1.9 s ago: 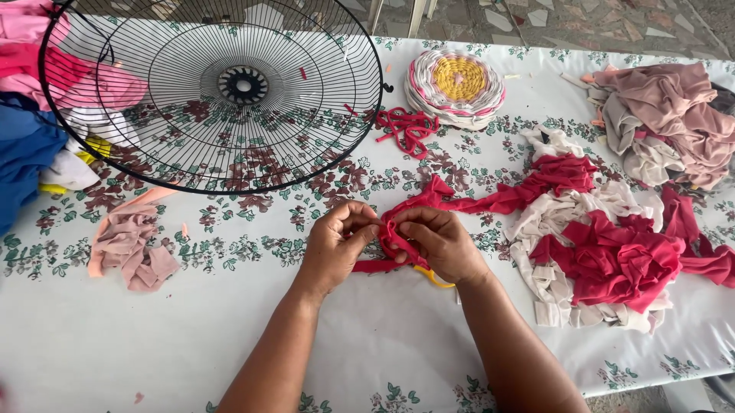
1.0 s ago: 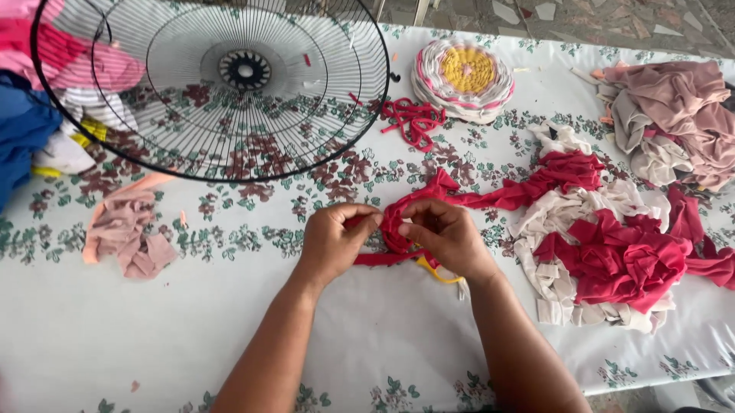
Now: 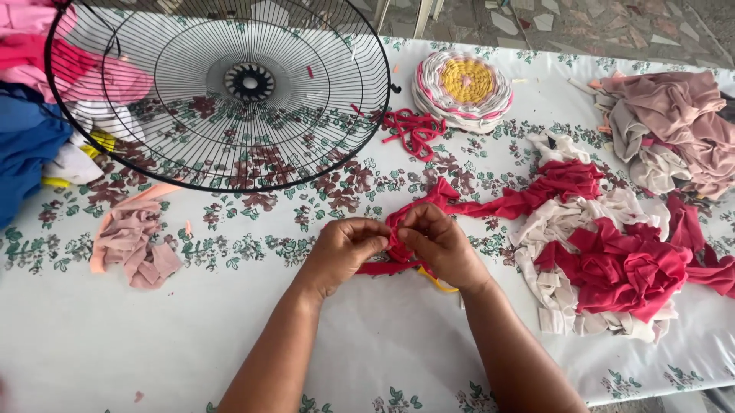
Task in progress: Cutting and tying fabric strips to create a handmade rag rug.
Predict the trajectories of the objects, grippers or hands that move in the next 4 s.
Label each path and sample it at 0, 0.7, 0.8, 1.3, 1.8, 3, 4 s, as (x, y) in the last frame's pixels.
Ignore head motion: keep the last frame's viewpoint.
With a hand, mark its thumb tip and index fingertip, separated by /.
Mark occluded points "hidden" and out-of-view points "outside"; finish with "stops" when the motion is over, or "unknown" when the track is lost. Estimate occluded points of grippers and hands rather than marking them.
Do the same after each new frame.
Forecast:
long red fabric strip: (388, 258) (388, 262) (387, 262) (387, 259) (386, 258) (392, 249) (346, 250)
left hand: (384, 243)/(390, 233) (380, 236)/(378, 233) (383, 236)/(380, 236) (381, 238)/(377, 237) (379, 238)/(366, 227) (406, 258)/(407, 240) (296, 195)/(301, 215)
right hand: (396, 234)/(398, 224) (408, 226)/(408, 236) (408, 226)/(407, 235) (414, 242)/(408, 237) (426, 232)/(421, 227) (408, 247)/(407, 245) (447, 204)/(460, 231)

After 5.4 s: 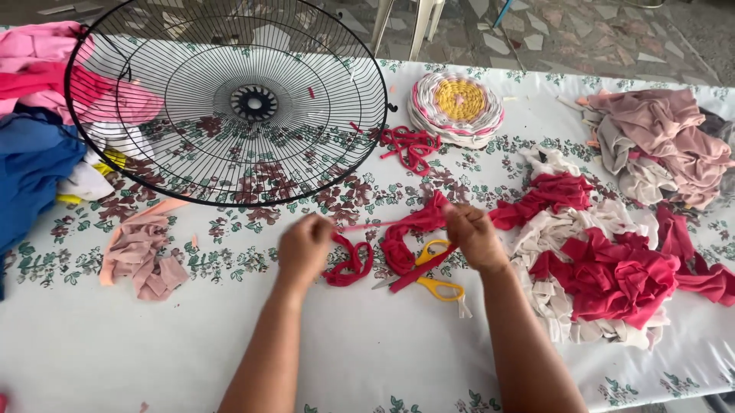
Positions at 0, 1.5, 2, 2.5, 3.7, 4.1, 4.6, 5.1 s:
long red fabric strip: (351, 257) (341, 251) (352, 257) (350, 252) (369, 254) (365, 266) (379, 252) (363, 264)
left hand: (331, 222)/(331, 232) (405, 255)/(405, 258) (328, 215)/(336, 229) (304, 208)/(313, 219) (371, 227)/(379, 232) (362, 223)/(377, 227) (392, 249)/(370, 198) (315, 205)/(325, 217)
right hand: (447, 206)/(451, 237) (398, 231)/(409, 258) (427, 218)/(435, 249) (440, 212)/(449, 237) (401, 231)/(412, 256) (357, 269)/(366, 228) (422, 225)/(419, 252) (473, 204)/(475, 228)

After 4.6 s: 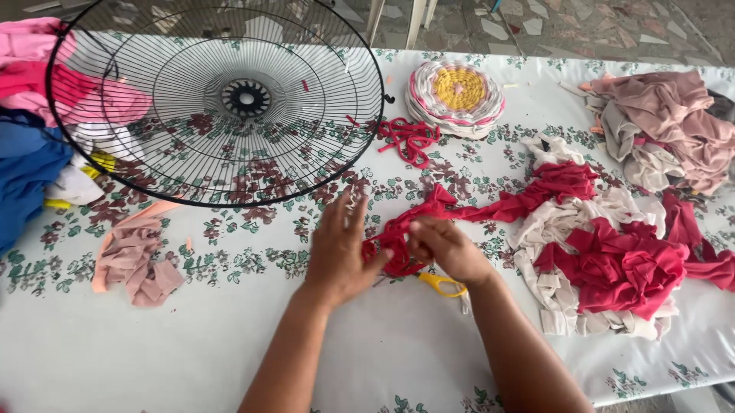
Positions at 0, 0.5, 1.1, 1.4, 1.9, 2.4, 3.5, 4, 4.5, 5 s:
long red fabric strip: (374, 250) (358, 263) (370, 245) (380, 252) (353, 256) (329, 250) (332, 243) (312, 232) (333, 246) (328, 241)
left hand: (387, 246)/(363, 194) (307, 203)/(318, 215) (373, 236)/(349, 194) (386, 226)/(390, 228) (318, 213)/(322, 209) (399, 252)/(399, 227) (306, 220)/(307, 218) (383, 236)/(377, 240) (317, 224)/(319, 221) (316, 220)/(315, 213)
right hand: (417, 221)/(415, 249) (469, 198)/(471, 223) (421, 212)/(421, 238) (419, 219)/(425, 245) (428, 216)/(425, 231) (398, 232)/(397, 253) (432, 211)/(427, 229) (397, 232)/(397, 249) (424, 210)/(419, 227) (439, 219)/(433, 231)

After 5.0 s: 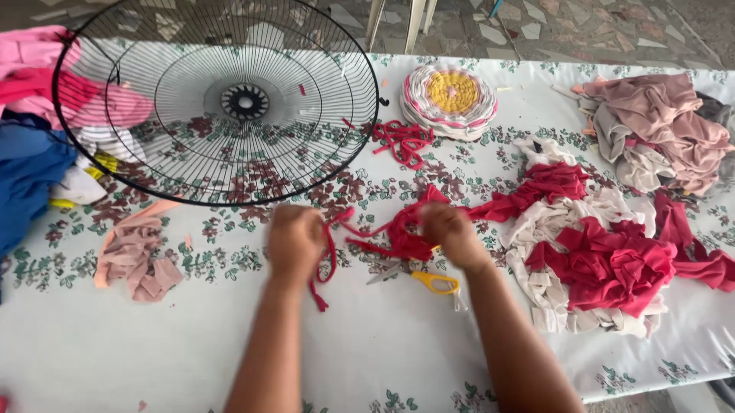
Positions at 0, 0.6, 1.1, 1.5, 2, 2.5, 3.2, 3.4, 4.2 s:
long red fabric strip: (331, 243) (328, 229) (328, 236) (326, 230) (335, 234) (327, 218) (340, 213) stops
left hand: (319, 223)/(318, 216) (383, 238)/(389, 238) (301, 222)/(302, 221) (384, 245)/(391, 243) (331, 224)/(336, 221) (361, 248)/(365, 209) (360, 231)/(368, 235) (351, 223)/(359, 226) (323, 213)/(330, 210)
right hand: (438, 222)/(432, 233) (398, 228)/(399, 248) (415, 216)/(414, 236) (394, 236)/(396, 255) (437, 213)/(433, 232) (401, 229)/(404, 252) (421, 215)/(426, 239) (431, 211)/(436, 235) (407, 232)/(424, 254)

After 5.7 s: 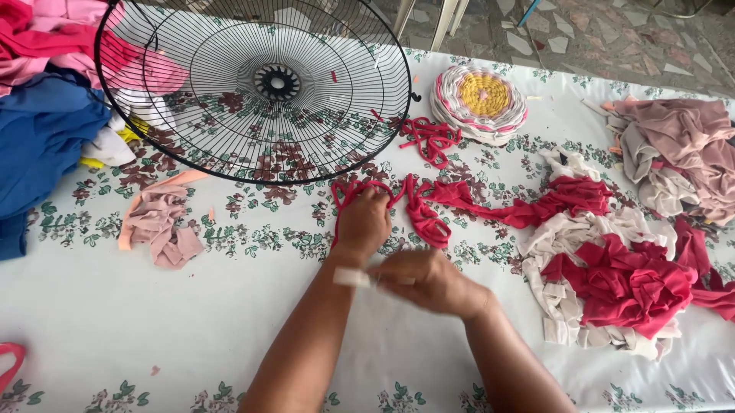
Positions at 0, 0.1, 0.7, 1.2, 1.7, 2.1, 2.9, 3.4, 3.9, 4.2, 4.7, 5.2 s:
long red fabric strip: (354, 192) (353, 192) (351, 189) (353, 188) (340, 195) (360, 202) (432, 154) (422, 146) (429, 136) stops
short red fabric strip: (426, 219) (426, 219) (426, 219) (426, 219) (426, 219) (426, 219) (426, 219) (431, 202) (445, 186) (427, 190) (405, 199) (456, 189)
yellow-handled scissors: (385, 278) (373, 312) (371, 287) (368, 297) (421, 252) (425, 252) (435, 252) stops
left hand: (384, 208)/(386, 201) (386, 207)/(387, 200) (387, 199)/(385, 191) (389, 201)/(386, 193) (386, 203)/(378, 188) (419, 192)/(418, 192) (416, 228)/(428, 198) (407, 224)/(405, 218) (410, 221)/(408, 220) (380, 208)/(389, 198) (365, 209)/(369, 183) (403, 217)/(405, 205)
right hand: (383, 284)/(374, 280) (369, 317)/(356, 313) (382, 291)/(370, 287) (374, 303)/(369, 303) (425, 265)/(415, 255) (400, 246)/(413, 217) (441, 135)/(443, 122) (416, 176)/(410, 169) (413, 169)/(401, 167) (408, 177)/(395, 157) (426, 187)/(419, 186) (413, 209)/(410, 203)

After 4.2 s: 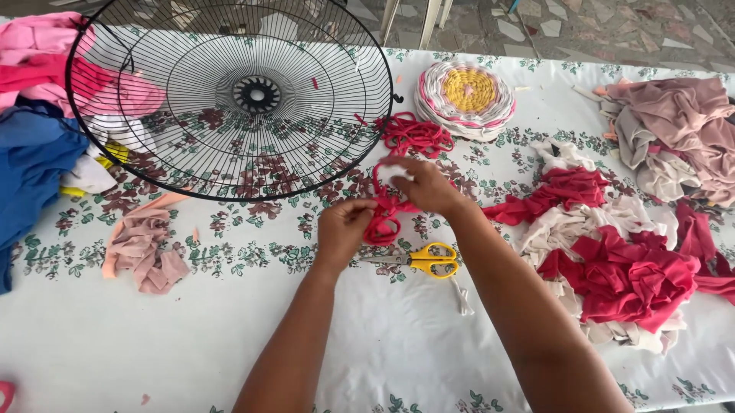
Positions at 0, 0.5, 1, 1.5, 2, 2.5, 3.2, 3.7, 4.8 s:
short red fabric strip: (384, 220) (366, 225) (396, 216) (397, 224) (397, 229) (394, 225) (398, 222) (400, 223) (402, 229)
left hand: (370, 216)/(378, 206) (355, 218)/(357, 191) (393, 225)/(394, 212) (393, 227)/(394, 221) (391, 227)/(394, 218) (391, 229)/(395, 222) (408, 240)/(404, 228) (404, 236)/(403, 228) (409, 241)/(409, 221)
right hand: (396, 182)/(382, 163) (415, 191)/(408, 190) (404, 215)/(400, 209) (413, 222)/(413, 212) (410, 227)/(402, 218) (406, 239)/(402, 228) (412, 231)/(412, 215) (413, 231)/(415, 204) (412, 233)/(419, 199)

